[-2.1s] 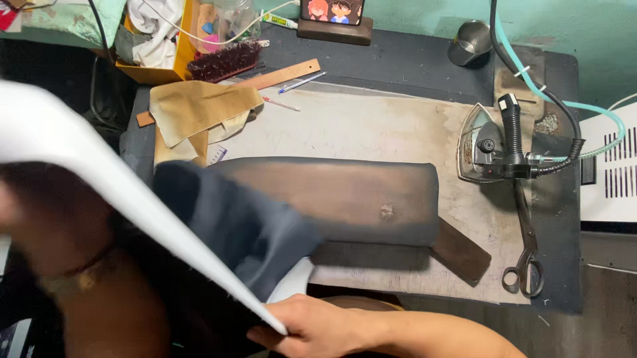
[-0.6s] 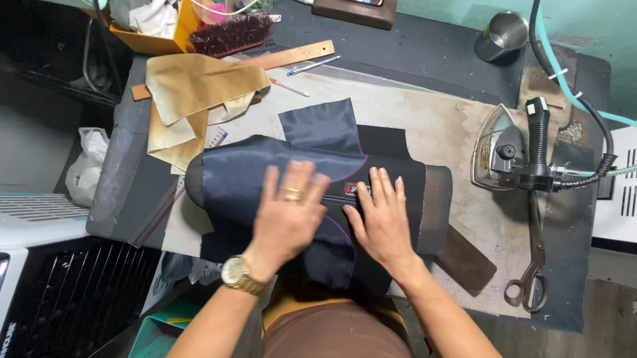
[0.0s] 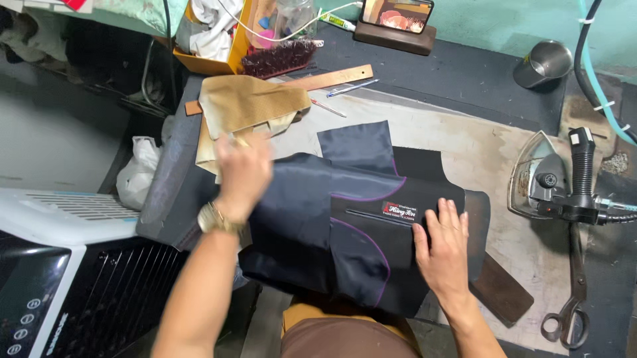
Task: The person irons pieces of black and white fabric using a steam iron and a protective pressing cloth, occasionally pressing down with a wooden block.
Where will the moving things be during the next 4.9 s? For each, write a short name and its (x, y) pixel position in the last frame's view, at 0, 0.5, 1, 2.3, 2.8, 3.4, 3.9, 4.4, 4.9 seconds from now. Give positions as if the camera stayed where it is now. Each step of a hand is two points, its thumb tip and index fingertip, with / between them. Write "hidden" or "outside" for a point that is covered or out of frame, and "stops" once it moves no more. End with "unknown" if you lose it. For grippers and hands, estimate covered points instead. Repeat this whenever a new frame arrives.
tan scorched pressing cloth: (247, 107) (270, 110) (369, 77) (373, 225) (375, 218) (372, 220) stops
left hand: (276, 151)/(269, 137) (271, 72)/(272, 74) unknown
right hand: (413, 226)/(425, 211) (420, 181)/(421, 167) (445, 93)/(446, 84) (390, 243)/(405, 216) (386, 224)/(385, 222) (390, 223)/(387, 221) (391, 226)/(388, 223) (562, 190)/(587, 180) (573, 146)/(570, 158)

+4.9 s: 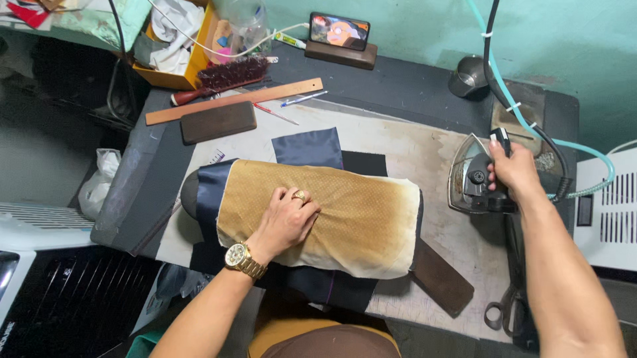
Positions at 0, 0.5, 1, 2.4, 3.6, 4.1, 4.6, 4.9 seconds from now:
steam iron with black handle: (488, 176) (409, 231) (348, 230) (348, 219) (343, 217) (311, 210) (312, 210) (352, 219)
left hand: (317, 213)/(313, 214) (317, 218)/(315, 216) (277, 210)/(279, 203) (241, 204)/(243, 190) (240, 204)/(242, 190) (230, 202)/(232, 192) (100, 104)/(115, 51) (364, 47)/(380, 19)
right hand: (491, 144)/(492, 155) (411, 198)/(421, 189) (340, 232)/(356, 219) (338, 210)/(356, 200) (332, 211)/(352, 202) (282, 217)/(306, 208) (285, 208)/(311, 201) (329, 208)/(352, 204)

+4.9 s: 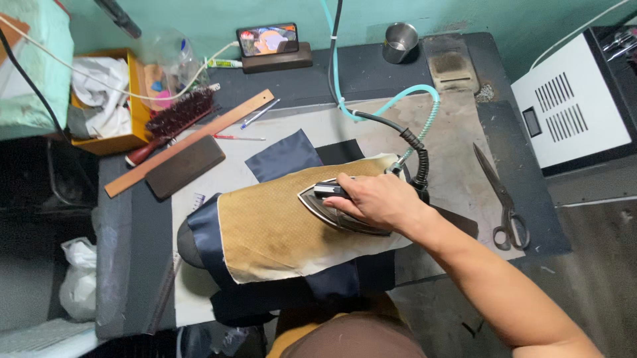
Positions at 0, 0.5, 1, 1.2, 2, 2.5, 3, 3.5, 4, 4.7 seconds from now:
tan scorched pressing cloth: (304, 221) (304, 221) (304, 221) (304, 221) (304, 221) (304, 221) (304, 221) (304, 221) (322, 227) (291, 265)
steam iron with black handle: (350, 204) (361, 207) (316, 218) (330, 216) (311, 229) (321, 212) (415, 196) (440, 160) stops
left hand: (346, 35)/(349, 6) (324, 328)/(321, 304) (245, 229)/(239, 215) (244, 228)/(238, 216) (225, 232)/(224, 216) (225, 230)/(223, 214) (236, 216)/(230, 203) (313, 259)/(306, 260) (276, 238)/(270, 226) (278, 306)/(298, 291)
right hand: (326, 203)/(344, 191) (335, 206)/(354, 197) (284, 232)/(304, 213) (303, 223)/(322, 207) (285, 254)/(299, 230) (294, 214)/(315, 199) (409, 176)/(426, 168) (428, 137)/(439, 137) (392, 232)/(393, 223) (347, 337)/(339, 336)

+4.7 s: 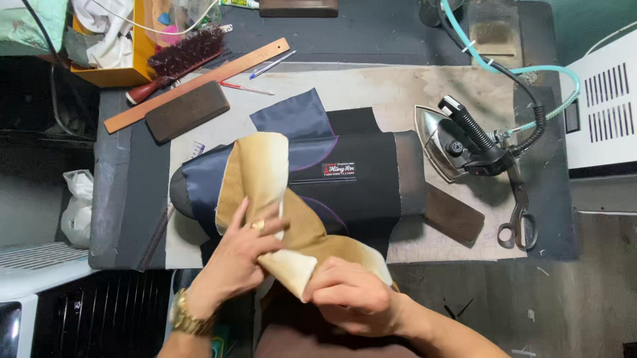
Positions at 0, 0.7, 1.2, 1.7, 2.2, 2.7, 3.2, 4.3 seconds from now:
tan scorched pressing cloth: (284, 224) (177, 207) (196, 188) stops
left hand: (263, 261)/(285, 251) (106, 176)/(108, 168) (273, 172)/(269, 151) (302, 174)/(303, 154) (291, 170)/(287, 146) (302, 183)/(298, 158) (306, 175)/(305, 168) (304, 171)/(304, 169)
right hand: (322, 305)/(315, 302) (337, 213)/(336, 208) (340, 193)/(350, 181) (339, 177)/(345, 164) (346, 173)/(353, 156) (330, 189)/(336, 162) (332, 178)/(327, 163) (343, 172)/(336, 163)

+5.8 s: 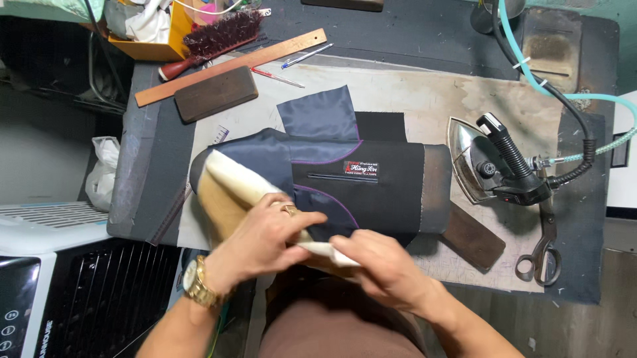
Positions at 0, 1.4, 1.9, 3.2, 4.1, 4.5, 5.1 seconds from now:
tan scorched pressing cloth: (254, 207) (336, 202) (336, 195) (335, 197) (326, 196) stops
steam iron with black handle: (495, 164) (495, 164) (495, 164) (498, 166) (374, 186) (340, 180) (329, 184)
left hand: (309, 248)/(320, 222) (336, 200)/(339, 175) (330, 182)/(330, 177) (328, 179)/(328, 177) (307, 181)/(308, 173) (260, 180)/(260, 164) (252, 179)/(252, 161)
right hand: (356, 259)/(336, 242) (353, 197)/(357, 185) (363, 184)/(360, 181) (492, 133)/(506, 153) (354, 180)/(381, 177) (315, 182)/(341, 169) (307, 189)/(335, 171)

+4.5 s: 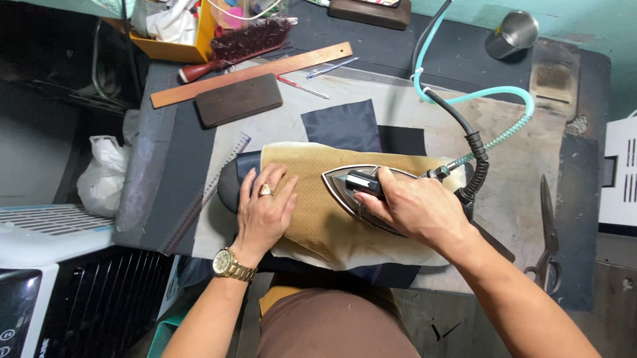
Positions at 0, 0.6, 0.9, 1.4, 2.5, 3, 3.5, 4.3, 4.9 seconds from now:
steam iron with black handle: (380, 197) (372, 198) (418, 191) (406, 196) (429, 189) (382, 198) (390, 193) (397, 192) (380, 171)
left hand: (297, 193)/(296, 177) (287, 191)/(288, 173) (287, 191)/(289, 174) (286, 190)/(288, 173) (286, 189)/(289, 173) (286, 188)/(289, 171) (286, 188)/(288, 172) (280, 166)/(283, 158) (316, 82)/(317, 81)
right hand: (364, 200)/(385, 186) (354, 205)/(378, 188) (400, 186)/(425, 177) (392, 206)/(407, 186) (418, 181)/(438, 174) (357, 211)/(382, 199) (359, 206)/(385, 194) (351, 212)/(369, 191) (357, 178)/(378, 171)

